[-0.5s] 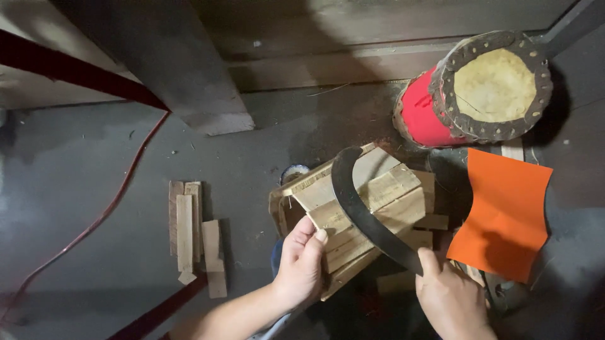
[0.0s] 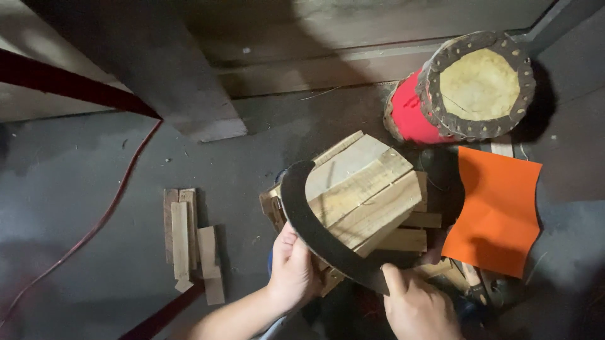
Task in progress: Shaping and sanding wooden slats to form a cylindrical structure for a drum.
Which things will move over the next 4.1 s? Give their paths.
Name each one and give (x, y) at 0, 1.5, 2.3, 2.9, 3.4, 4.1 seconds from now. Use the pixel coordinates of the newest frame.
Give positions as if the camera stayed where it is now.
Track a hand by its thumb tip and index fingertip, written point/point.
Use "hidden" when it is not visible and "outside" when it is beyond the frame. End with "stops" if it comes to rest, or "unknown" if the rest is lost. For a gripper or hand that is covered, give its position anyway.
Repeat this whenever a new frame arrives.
wooden slat drum shell: (345, 203) (351, 209) (343, 209) (339, 201) (336, 213) (339, 200)
curved black sickle knife: (320, 241) (458, 193) (419, 213) (305, 244) (381, 202) (423, 197)
left hand: (313, 224)/(320, 210) (292, 233)/(308, 209) (304, 230)/(319, 205) (292, 221)/(312, 213) (298, 230)/(309, 208) (319, 241)/(331, 217)
right hand: (393, 291)/(394, 269) (473, 256)/(470, 246) (431, 271)/(421, 259) (354, 300)/(369, 277) (403, 264)/(423, 258) (408, 262)/(411, 267)

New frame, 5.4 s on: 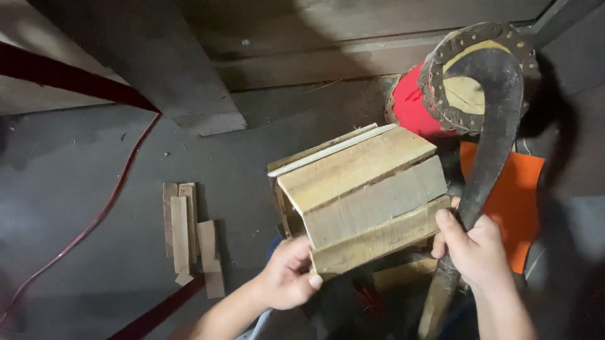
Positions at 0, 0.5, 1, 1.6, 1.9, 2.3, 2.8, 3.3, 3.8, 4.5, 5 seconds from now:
wooden slat drum shell: (359, 196) (371, 192) (366, 202) (338, 175) (347, 178) (353, 191) (357, 199) (360, 193) (356, 198) stops
curved black sickle knife: (490, 165) (517, 161) (427, 195) (343, 265) (336, 257) (340, 224) (397, 202) (348, 231) (406, 196) (378, 217) (457, 182)
left hand: (318, 274)/(338, 252) (325, 252)/(330, 211) (328, 256)/(330, 223) (316, 236)/(313, 204) (323, 246)/(323, 221) (322, 252)/(329, 225) (327, 258)/(337, 221) (330, 256)/(339, 227) (326, 257)/(333, 223) (324, 259)/(329, 224) (321, 263)/(327, 229)
right hand: (441, 211)/(438, 224) (449, 215)/(444, 208) (448, 259)/(466, 225) (405, 308)/(402, 277) (396, 294)/(399, 263) (397, 278)/(415, 246) (429, 264)/(441, 236) (404, 286)/(419, 259) (432, 265)/(449, 243) (420, 275)/(442, 256) (468, 248)/(482, 238)

